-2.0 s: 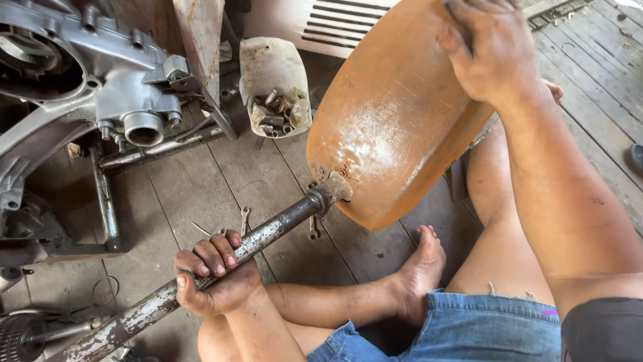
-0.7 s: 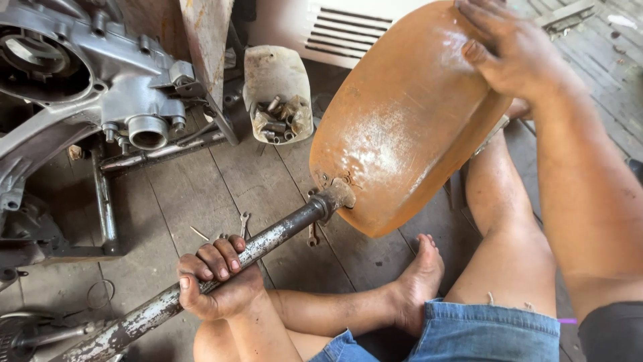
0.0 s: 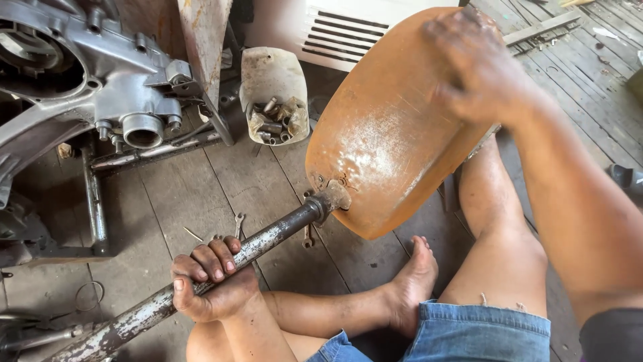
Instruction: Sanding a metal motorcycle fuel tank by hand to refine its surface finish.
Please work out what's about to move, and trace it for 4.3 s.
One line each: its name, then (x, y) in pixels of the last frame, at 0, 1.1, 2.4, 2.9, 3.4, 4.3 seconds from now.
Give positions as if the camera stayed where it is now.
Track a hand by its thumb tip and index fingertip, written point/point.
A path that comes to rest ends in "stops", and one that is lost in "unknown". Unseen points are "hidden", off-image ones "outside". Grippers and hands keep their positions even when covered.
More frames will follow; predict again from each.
gray sandpaper piece: hidden hidden (377, 88) (373, 90) (385, 87) (408, 62)
right hand: (427, 93)/(429, 29) (366, 84)/(378, 61) (360, 181)/(360, 89) (348, 189)/(346, 104) (357, 174)/(360, 90) (365, 172)/(364, 86)

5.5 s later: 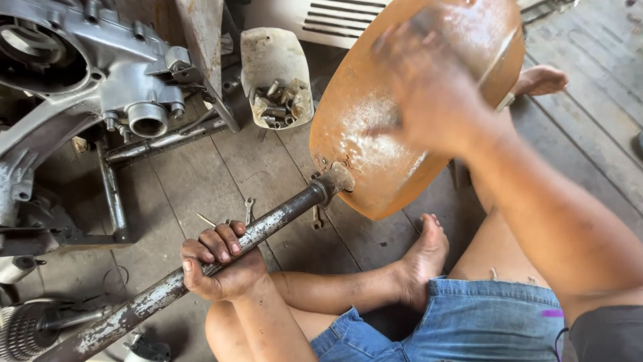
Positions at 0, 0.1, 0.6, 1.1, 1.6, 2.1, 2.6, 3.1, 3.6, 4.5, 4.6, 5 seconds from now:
orange metal fender with steering tube: (399, 107) (399, 105) (403, 106) (409, 104) (404, 105) (398, 104) (407, 107) (408, 109) (406, 107) (413, 107) (410, 107) (405, 104)
gray sandpaper piece: (415, 28) (355, 109) (368, 115) (380, 121) (413, 36) (397, 114) (384, 178) (454, 101) (504, 68) (430, 172) (441, 157) (457, 140)
right hand: (369, 134)/(381, 40) (348, 210)/(340, 122) (457, 20)/outside (380, 216)/(361, 136) (384, 147)/(379, 64) (439, 36)/(453, 13) (384, 245)/(369, 178) (414, 174)/(447, 105) (465, 133)/(497, 69) (390, 219)/(429, 166) (406, 192)/(442, 147) (404, 202)/(445, 148)

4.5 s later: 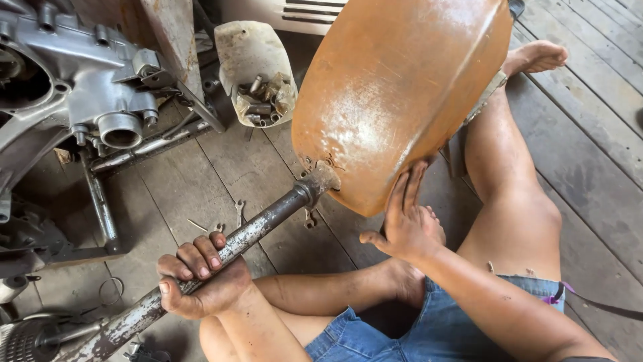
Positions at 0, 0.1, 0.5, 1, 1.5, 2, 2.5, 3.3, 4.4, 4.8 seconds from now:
gray sandpaper piece: (410, 171) (420, 154) (435, 135) (457, 107) (480, 71) (442, 128) (414, 167) (469, 83) (473, 44) (438, 125)
right hand: (372, 223)/(409, 164) (387, 193)/(420, 143) (386, 204)/(425, 144) (413, 166)/(457, 102) (450, 122)/(472, 61) (389, 210)/(430, 154) (378, 223)/(413, 156) (422, 158)/(468, 80) (456, 117)/(464, 40) (399, 179)/(434, 121)

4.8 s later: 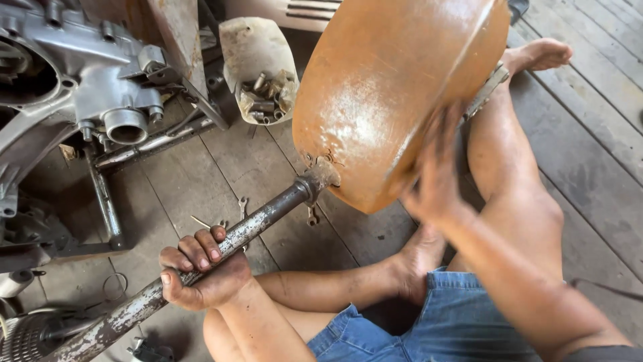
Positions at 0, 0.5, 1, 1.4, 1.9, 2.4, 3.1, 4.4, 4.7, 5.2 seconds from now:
gray sandpaper piece: (438, 125) (462, 91) (420, 167) hidden hidden hidden hidden (399, 203) (487, 24) (462, 57)
left hand: (164, 275)/(187, 270) (160, 278)/(185, 272) (162, 278)/(178, 251) (170, 270)/(187, 257) stops
right hand: (400, 178)/(435, 120) (422, 131)/(467, 74) (378, 212)/(427, 151) (433, 124)/(475, 78) (426, 147)/(465, 97) (398, 206)/(433, 150) (414, 182)/(448, 119) (361, 248)/(395, 193) (455, 90)/(472, 24) (424, 127)/(443, 62)

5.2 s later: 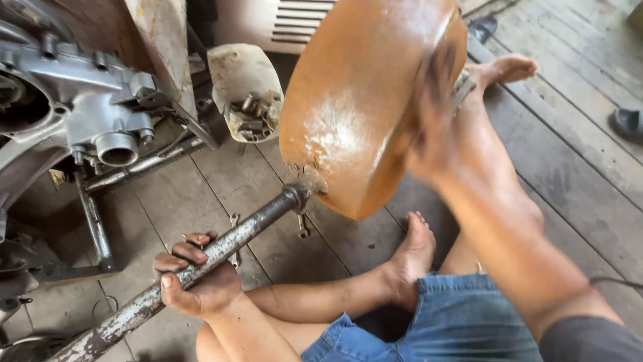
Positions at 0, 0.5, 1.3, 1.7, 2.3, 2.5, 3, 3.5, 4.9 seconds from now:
orange metal fender with steering tube: (365, 111) (366, 102) (378, 105) (379, 109) (379, 107) (383, 104) (376, 102) (380, 106) (372, 108)
gray sandpaper piece: (434, 66) hidden hidden hidden (409, 164) (400, 188) (380, 203) (379, 203) (379, 196)
left hand: (168, 278)/(181, 265) (168, 275)/(184, 260) (175, 278)/(191, 261) stops
right hand: (403, 132)/(418, 71) (346, 257)/(372, 199) (348, 232)/(387, 198) (365, 234)/(394, 184) (373, 231)/(396, 168) (367, 240)/(389, 192) (350, 245)/(363, 208) (355, 245)/(362, 205) (344, 243)/(371, 189)

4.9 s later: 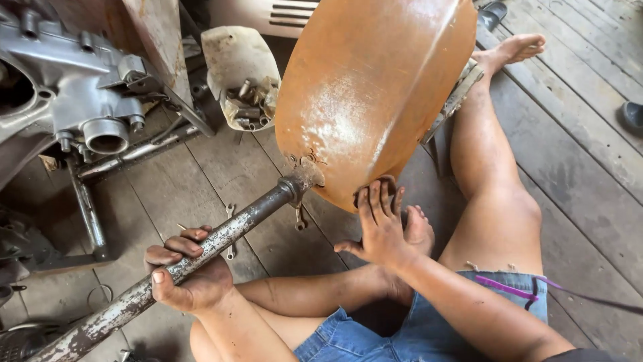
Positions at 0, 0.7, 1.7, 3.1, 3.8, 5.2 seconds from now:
orange metal fender with steering tube: (364, 100) (360, 97) (358, 97) (377, 96) (371, 91) (364, 90)
gray sandpaper piece: (374, 191) (386, 172) hidden hidden hidden (371, 197)
right hand: (336, 239)/(366, 184) (350, 221)/(382, 167) (432, 64)/outside (366, 215)/(406, 165) (358, 223)/(397, 179) (346, 232)/(365, 188)

